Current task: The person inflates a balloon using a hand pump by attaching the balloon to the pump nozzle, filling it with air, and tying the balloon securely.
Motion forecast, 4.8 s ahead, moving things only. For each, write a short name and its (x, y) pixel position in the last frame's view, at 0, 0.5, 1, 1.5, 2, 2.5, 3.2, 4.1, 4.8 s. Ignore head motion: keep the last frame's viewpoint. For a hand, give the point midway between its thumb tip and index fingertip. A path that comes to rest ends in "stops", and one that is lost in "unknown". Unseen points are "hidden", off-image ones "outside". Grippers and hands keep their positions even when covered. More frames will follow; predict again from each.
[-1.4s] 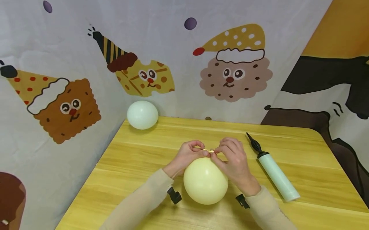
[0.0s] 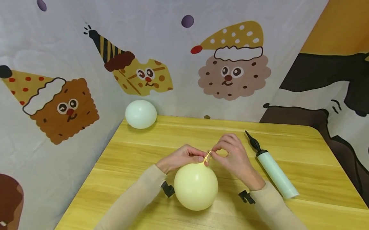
yellow balloon: (196, 187) (207, 180) (200, 175) (201, 175) (197, 171) (196, 171) (197, 172) (196, 165) (198, 168)
left hand: (209, 160) (207, 160) (205, 156) (207, 157) (205, 156) (204, 155) (204, 155) (201, 156) (201, 154)

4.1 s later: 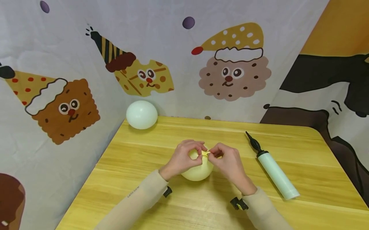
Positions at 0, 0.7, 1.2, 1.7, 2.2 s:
yellow balloon: (197, 165) (198, 169) (196, 162) (198, 158) (201, 150)
left hand: (201, 157) (202, 155) (194, 145) (192, 139) (188, 137)

